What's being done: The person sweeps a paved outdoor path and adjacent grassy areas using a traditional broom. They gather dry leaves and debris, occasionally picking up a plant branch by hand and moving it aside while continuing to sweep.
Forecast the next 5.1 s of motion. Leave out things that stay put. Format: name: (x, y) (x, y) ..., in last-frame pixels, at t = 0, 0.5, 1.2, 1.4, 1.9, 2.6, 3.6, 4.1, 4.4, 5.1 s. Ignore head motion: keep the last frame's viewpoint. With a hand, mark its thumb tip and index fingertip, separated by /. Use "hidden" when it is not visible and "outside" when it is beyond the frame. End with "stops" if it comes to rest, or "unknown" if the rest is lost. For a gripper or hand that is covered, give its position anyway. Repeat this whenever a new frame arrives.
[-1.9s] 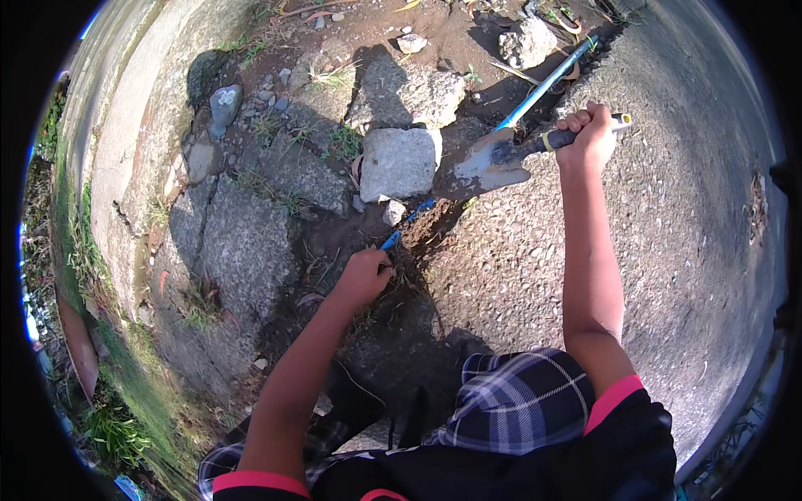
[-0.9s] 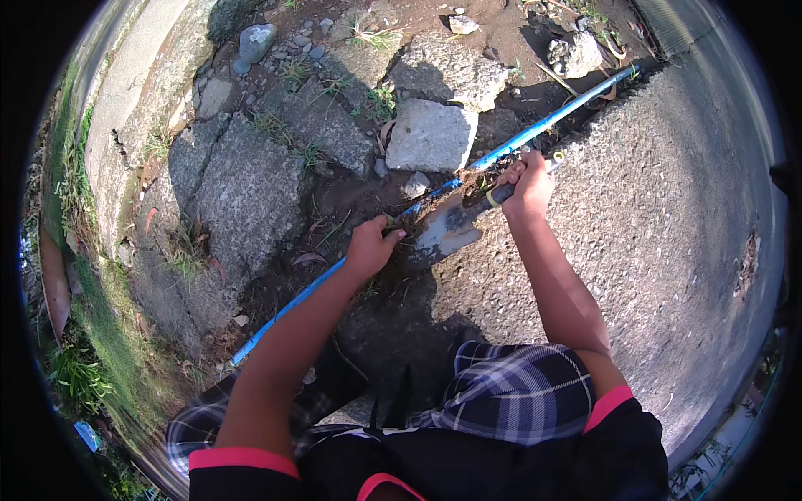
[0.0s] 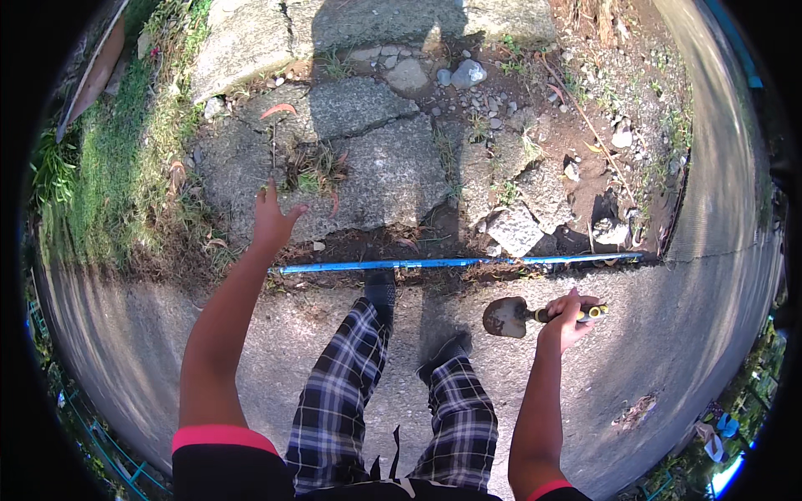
metal hand trowel with black and yellow handle: (536, 316) (473, 321) (293, 391) (283, 405) (274, 425) (196, 413) (148, 395) (128, 386) (114, 366) (99, 345)
left hand: (300, 204)/(277, 177) (294, 395)/(245, 343) outside/(234, 494) outside outside (212, 495)/(217, 488) (111, 424)/(113, 422) (97, 399)/(99, 398) (87, 384)/(90, 383) (75, 358)/(76, 355)
right hand: (576, 289)/(575, 300) (378, 380)/(412, 400) outside outside outside (164, 488)/(162, 485) (105, 436)/(98, 422) (70, 361)/(70, 354) (68, 369)/(68, 365) (58, 323)/(58, 318)

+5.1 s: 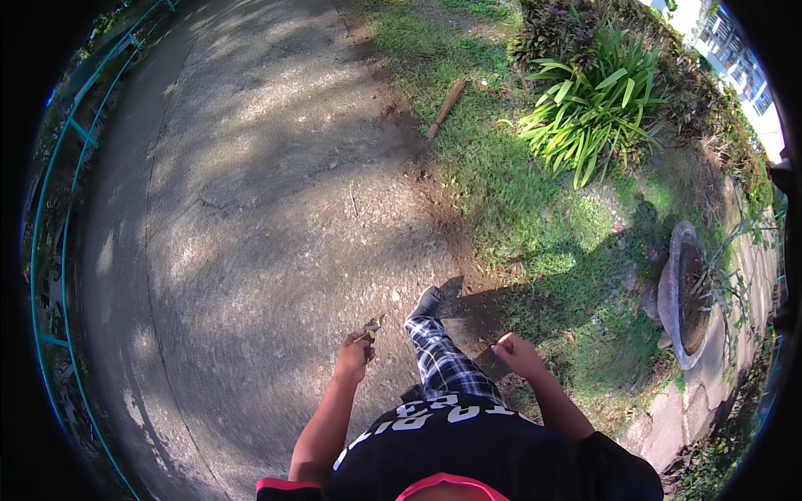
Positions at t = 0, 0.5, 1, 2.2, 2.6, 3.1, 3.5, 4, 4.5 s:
metal hand trowel with black and yellow handle: (370, 333) (363, 268) (341, 231) (324, 87) stops
left hand: (366, 341)/(365, 331) (364, 208)/(367, 209) (339, 151)/(342, 156) (337, 94)/(335, 99) (332, 86)/(331, 90) (327, 82)/(325, 85) (319, 79)/(317, 82) (302, 67)/(300, 68) (302, 44)/(298, 45)
right hand: (494, 350)/(502, 347) (476, 229)/(483, 230) (487, 266)/(486, 268) (444, 108)/(442, 111) (436, 93)/(434, 97) (428, 89)/(426, 93) (425, 85)/(422, 89) (422, 73)/(418, 76) (419, 29)/(412, 29)

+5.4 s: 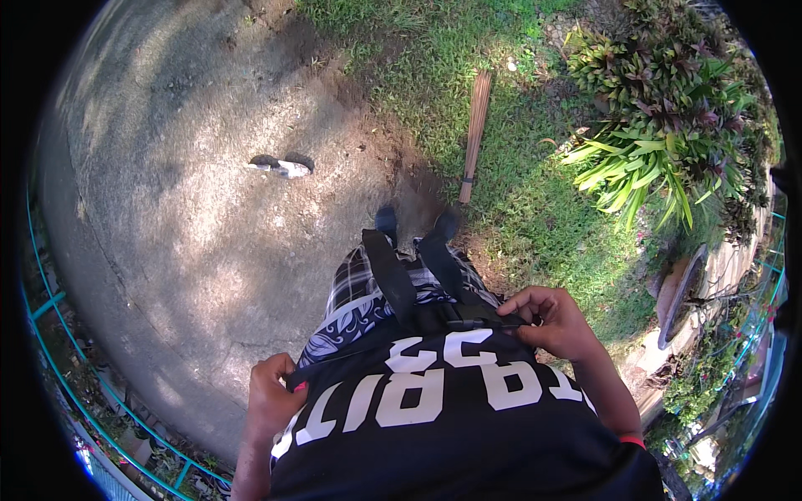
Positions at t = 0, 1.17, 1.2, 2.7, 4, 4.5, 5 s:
brown stick broom: (476, 137) (476, 137) (476, 137) (476, 137) (533, 291) (485, 226) (468, 241)
left hand: (301, 377)/(291, 378) (330, 299)/(323, 300) (328, 300)/(321, 299) (383, 207)/(380, 202) (420, 229)/(419, 226) (424, 220)/(423, 216) (418, 221)/(416, 215)
right hand: (505, 330)/(497, 308) (473, 290)/(482, 290) (478, 289)/(485, 290) (479, 205)/(486, 211) (478, 312)/(491, 322) (432, 276)/(449, 259) (428, 252)/(436, 251)

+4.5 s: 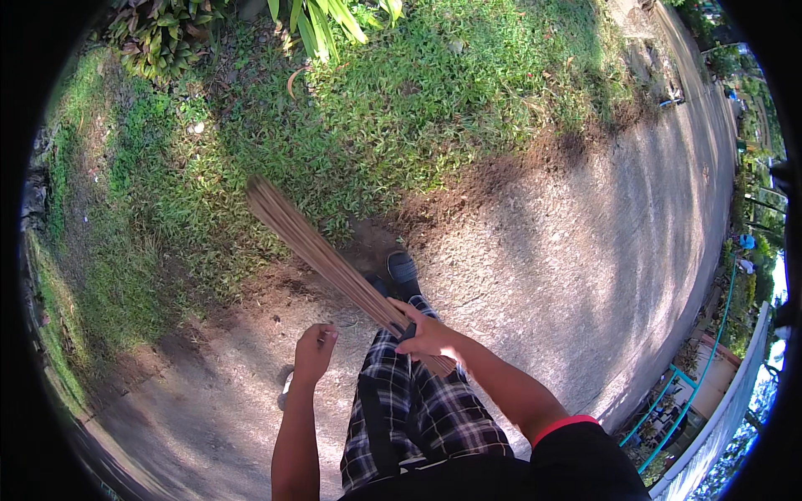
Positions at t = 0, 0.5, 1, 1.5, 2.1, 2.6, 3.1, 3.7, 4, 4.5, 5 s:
brown stick broom: (345, 276) (376, 277) (406, 297) (542, 274) (567, 232) (559, 239) (477, 237) (452, 271) (559, 271) (411, 284) (514, 323)
left hand: (335, 335)/(332, 331) (334, 342)/(330, 338) (337, 332)/(332, 326) (337, 314)/(333, 310) (380, 307)/(374, 303) (424, 293)/(418, 288) (434, 296)/(427, 291) (412, 311)/(404, 306) (405, 301)/(397, 295) (376, 312)/(371, 307) (335, 299)/(331, 293)
right hand: (407, 348)/(399, 302) (381, 330)/(391, 300) (397, 337)/(407, 317) (506, 289)/(507, 290) (531, 251)/(532, 253) (544, 314)/(546, 293) (481, 303)/(486, 274) (441, 314)/(444, 302) (531, 330)/(537, 313) (416, 335)/(414, 312) (479, 334)/(484, 333)

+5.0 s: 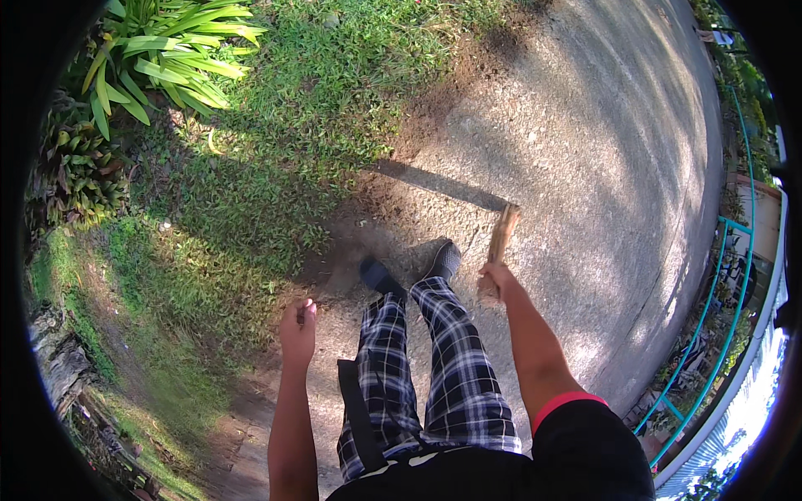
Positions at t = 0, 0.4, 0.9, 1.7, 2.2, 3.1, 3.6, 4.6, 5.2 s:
brown stick broom: (499, 250) (426, 264) (362, 292) (374, 225) (566, 147) (514, 99) (551, 44) (461, 41) (462, 17)
left hand: (311, 307)/(308, 303) (290, 287)/(289, 282) (292, 296)/(292, 291) (305, 287)/(306, 283) (395, 230)/(392, 229) (405, 143)/(402, 148) (393, 105)/(389, 111) (417, 103)/(416, 109) (417, 105)/(416, 111)
right hand: (477, 275)/(485, 271) (467, 335)/(466, 298) (357, 343)/(378, 310) (401, 275)/(405, 239) (549, 156)/(551, 159) (517, 124)/(519, 123) (555, 69)/(554, 66) (516, 63)/(502, 55) (504, 35)/(493, 27)

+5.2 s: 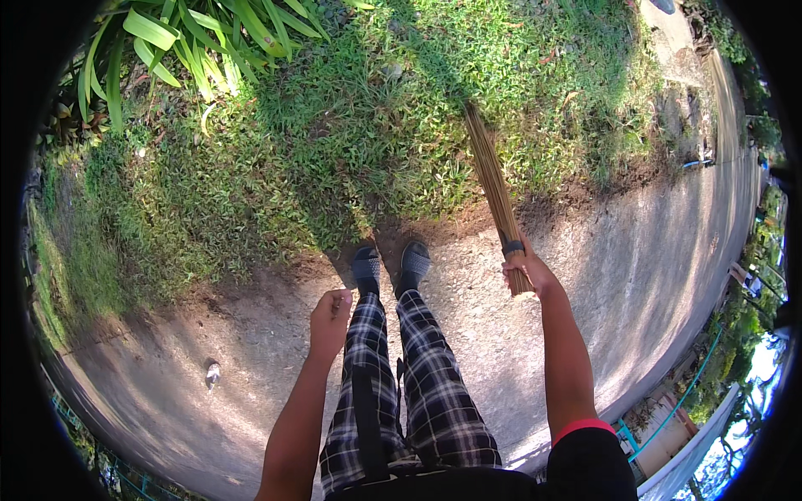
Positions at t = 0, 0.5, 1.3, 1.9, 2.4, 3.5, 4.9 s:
brown stick broom: (499, 200) (477, 242) (362, 287) (367, 304) (498, 203) (442, 195) (405, 197)
left hand: (348, 297)/(347, 295) (342, 295)/(343, 293) (307, 311)/(309, 309) (293, 316)/(295, 313) (286, 313)/(287, 310) (291, 314)/(293, 312) (276, 320)/(279, 318)
right hand: (510, 264)/(518, 232) (471, 294)/(486, 272) (382, 358)/(394, 318) (379, 368)/(395, 333) (476, 243)/(490, 219) (482, 283)/(488, 224) (460, 298)/(463, 240)

